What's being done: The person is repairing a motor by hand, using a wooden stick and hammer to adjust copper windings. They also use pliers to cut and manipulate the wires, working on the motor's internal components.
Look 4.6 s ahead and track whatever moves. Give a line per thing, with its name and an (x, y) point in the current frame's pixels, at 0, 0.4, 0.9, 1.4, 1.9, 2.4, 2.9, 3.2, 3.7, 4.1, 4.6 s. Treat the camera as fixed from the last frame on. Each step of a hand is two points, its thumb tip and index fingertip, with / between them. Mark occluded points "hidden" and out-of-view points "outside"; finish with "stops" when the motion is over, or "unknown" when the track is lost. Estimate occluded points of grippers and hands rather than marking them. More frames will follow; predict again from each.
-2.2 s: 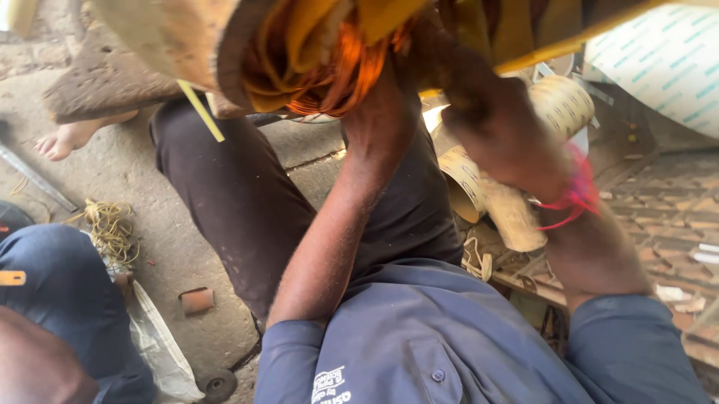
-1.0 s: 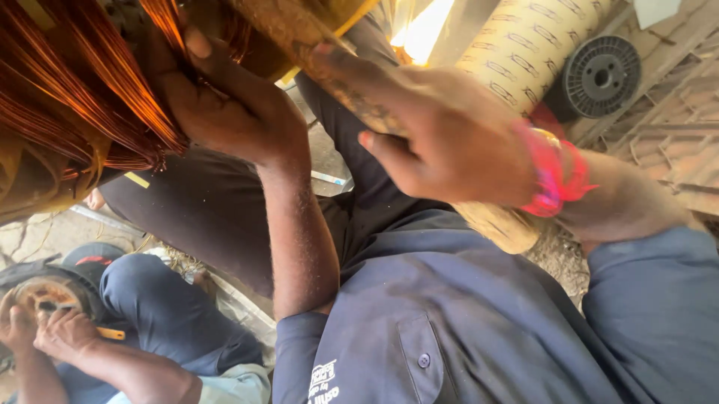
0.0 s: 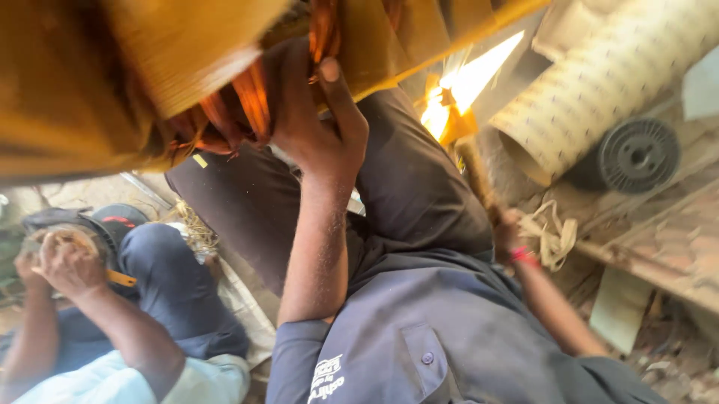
bundle of copper wire: (324, 31) (331, 9) (315, 22) (299, 68) outside (272, 21) (300, 59) (305, 54) (304, 73) hidden hidden
left hand: (327, 60)/(308, 37) (333, 52)/(312, 20) (312, 50)/(302, 45) (320, 71)/(272, 40) (318, 40)/(293, 10) (273, 33)/(270, 10) (368, 126)/(351, 88) (382, 126)/(321, 57) (382, 77)/(349, 42) (411, 77)/(361, 33) (414, 101)/(371, 76)
right hand: (482, 213)/(500, 191) (475, 179)/(489, 160) (371, 36)/outside (287, 0)/outside (340, 90)/outside (329, 95)/(314, 31) (341, 96)/(331, 43) (360, 119)/(346, 29) (376, 40)/(371, 6) (376, 45)/(371, 16) (377, 72)/(369, 48)

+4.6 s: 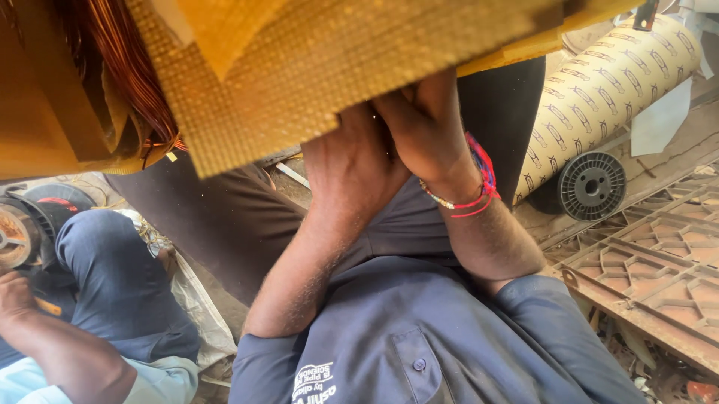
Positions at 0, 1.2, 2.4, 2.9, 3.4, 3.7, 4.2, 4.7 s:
bundle of copper wire: hidden (305, 70) (306, 63) (313, 51) (299, 50) (295, 53) (296, 59) (300, 62)
left hand: (408, 118)/(367, 87) (388, 115)/(342, 57) (388, 109)/(348, 58) (388, 107)/(341, 48) (367, 96)/(330, 49) (365, 97)/(328, 55) (365, 95)/(339, 56) (355, 107)/(339, 70)
right hand: (375, 85)/(369, 59) (367, 67)/(362, 58) (376, 68)/(369, 57) (336, 72)/(331, 30) (333, 88)/(324, 35) (332, 85)/(328, 38) (370, 74)/(358, 58) (396, 86)/(388, 78)

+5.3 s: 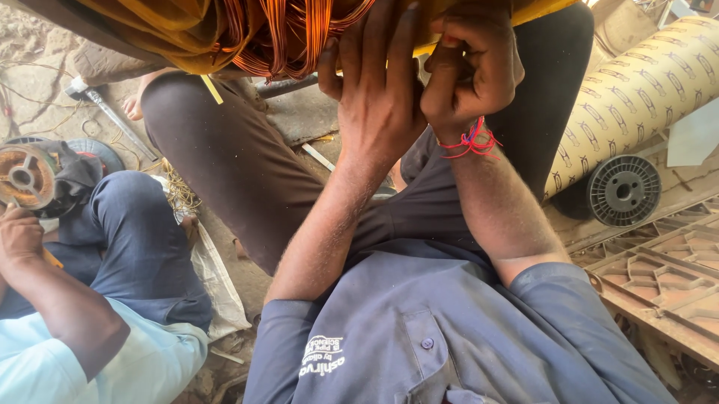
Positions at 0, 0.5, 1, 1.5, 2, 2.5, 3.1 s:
bundle of copper wire: (354, 16) (358, 14) (362, 6) outside (365, 2) (366, 6) (365, 9)
left hand: (416, 64)/(404, 7) (427, 65)/(408, 6) (426, 61)/(398, 4) (425, 53)/(396, 2) (413, 53)/(396, 7) (420, 64)/(394, 8) (364, 77)/(373, 57)
right hand: (456, 26)/(446, 23) (435, 29)/(423, 15) (437, 18)/(427, 14) (431, 16)/(428, 6) (423, 28)/outside (405, 31)/outside (403, 51)/outside

